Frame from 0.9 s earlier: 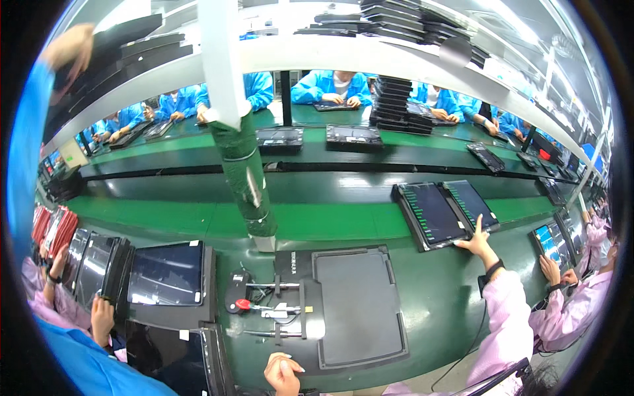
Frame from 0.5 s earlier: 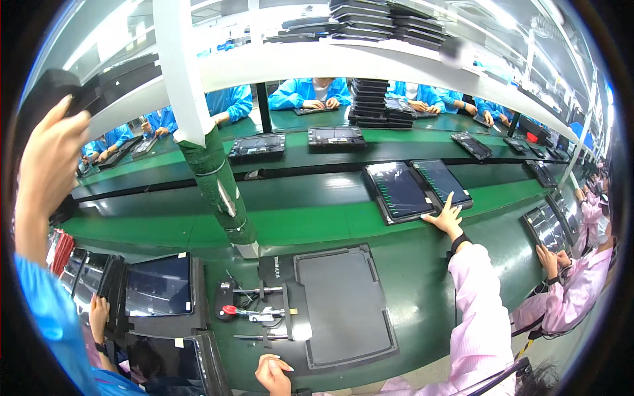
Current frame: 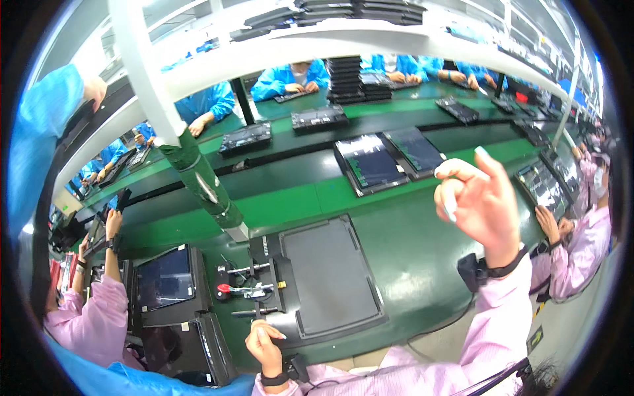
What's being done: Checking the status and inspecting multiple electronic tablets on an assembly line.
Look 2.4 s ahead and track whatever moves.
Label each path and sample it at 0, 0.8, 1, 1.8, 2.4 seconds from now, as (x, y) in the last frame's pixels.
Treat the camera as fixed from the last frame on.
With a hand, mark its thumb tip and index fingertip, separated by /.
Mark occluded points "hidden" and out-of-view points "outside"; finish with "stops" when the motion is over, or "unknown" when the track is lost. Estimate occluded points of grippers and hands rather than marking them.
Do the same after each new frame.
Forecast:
left hand: (258, 325)/(274, 336) (266, 334)/(284, 345) outside (320, 277)/(337, 295) (326, 266)/(339, 280)
right hand: (477, 151)/(433, 174) (601, 242)/(571, 300) (587, 278)/(572, 330) (386, 220)/(370, 211) (354, 253)/(352, 254)

